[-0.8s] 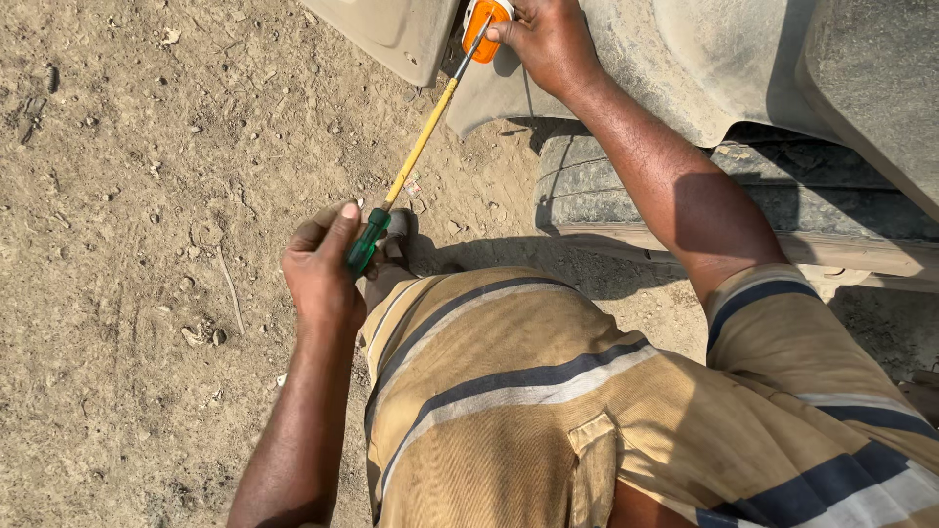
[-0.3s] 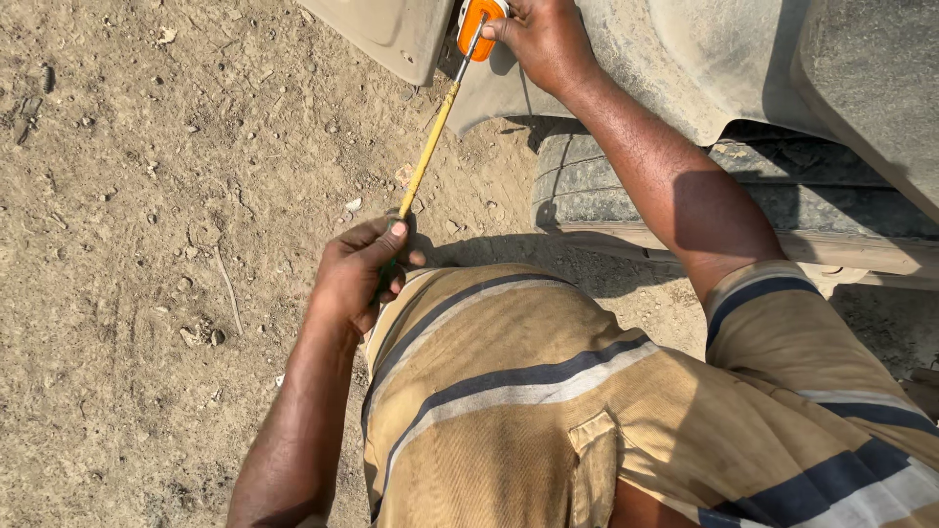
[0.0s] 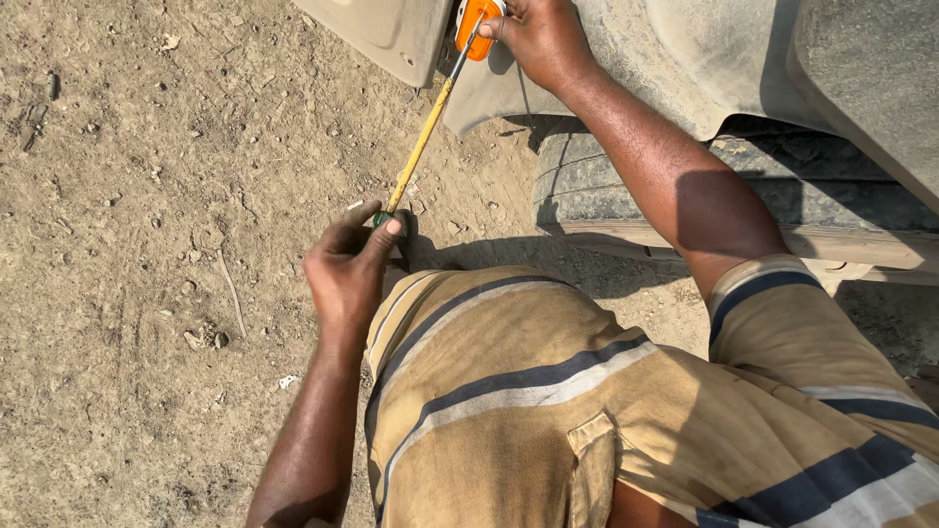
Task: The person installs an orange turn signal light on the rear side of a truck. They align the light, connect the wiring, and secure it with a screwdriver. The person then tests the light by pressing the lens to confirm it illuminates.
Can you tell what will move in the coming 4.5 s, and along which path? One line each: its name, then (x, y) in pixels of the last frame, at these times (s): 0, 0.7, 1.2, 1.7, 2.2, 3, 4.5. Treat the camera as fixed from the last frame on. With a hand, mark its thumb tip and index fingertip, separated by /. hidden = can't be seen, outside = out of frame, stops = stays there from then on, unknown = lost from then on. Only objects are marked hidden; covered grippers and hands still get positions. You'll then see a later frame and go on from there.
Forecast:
long yellow screwdriver with green handle: (423, 141) (415, 140) (415, 143) (372, 123) (454, 215) (465, 236) (468, 229)
left hand: (368, 214)/(362, 207) (383, 220)/(369, 205) (369, 220)/(368, 218) (334, 202)/(335, 201) (439, 152)/(434, 125) (452, 103)/(471, 119) (452, 94)/(475, 98)
right hand: (485, 25)/(488, 4) (484, 27)/(484, 3) (479, 33)/outside (496, 79)/(510, 29) (506, 279)/(513, 251) (453, 307)/(472, 293) (467, 288)/(457, 282)

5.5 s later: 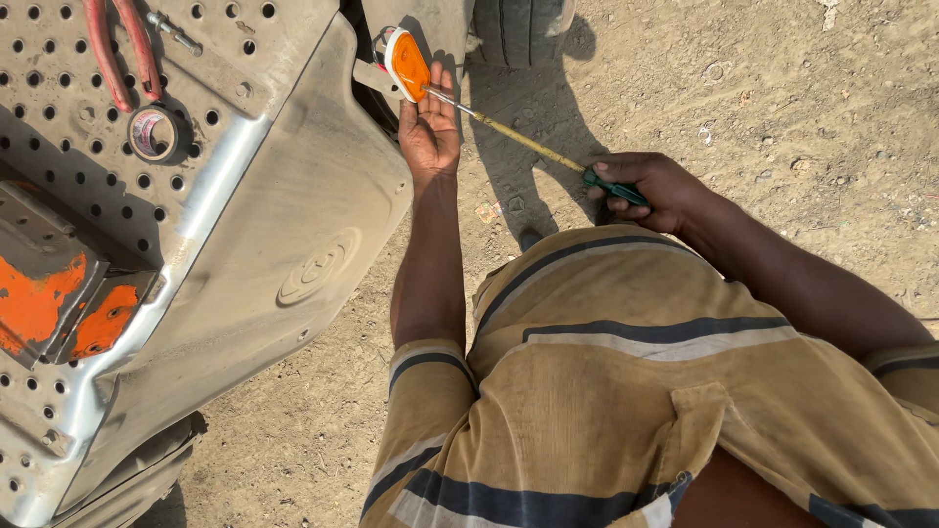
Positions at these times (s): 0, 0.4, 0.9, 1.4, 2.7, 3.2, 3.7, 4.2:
long yellow screwdriver with green handle: (537, 148) (541, 131) (561, 128) (546, 144) (570, 68) (666, 43) outside (854, 97)
red-handled pliers: (122, 41) (122, 41) (122, 41) (122, 41) outside outside (647, 42) (771, 128)
roll of black electrical tape: (157, 133) (157, 133) (157, 133) (157, 133) outside outside (628, 136) (256, 33)
left hand: (405, 94)/(415, 69) (405, 81)/(421, 56) (415, 83)/(429, 57) (418, 101)/(434, 81) outside outside (610, 120)/(607, 84) (244, 18)/outside
right hand: (601, 165)/(586, 164) (607, 169)/(605, 153) (619, 164)/(620, 146) (610, 179)/(604, 155) (606, 142)/(610, 152) (653, 127)/(654, 136) (634, 68)/(614, 82) (739, 139)/(737, 113)

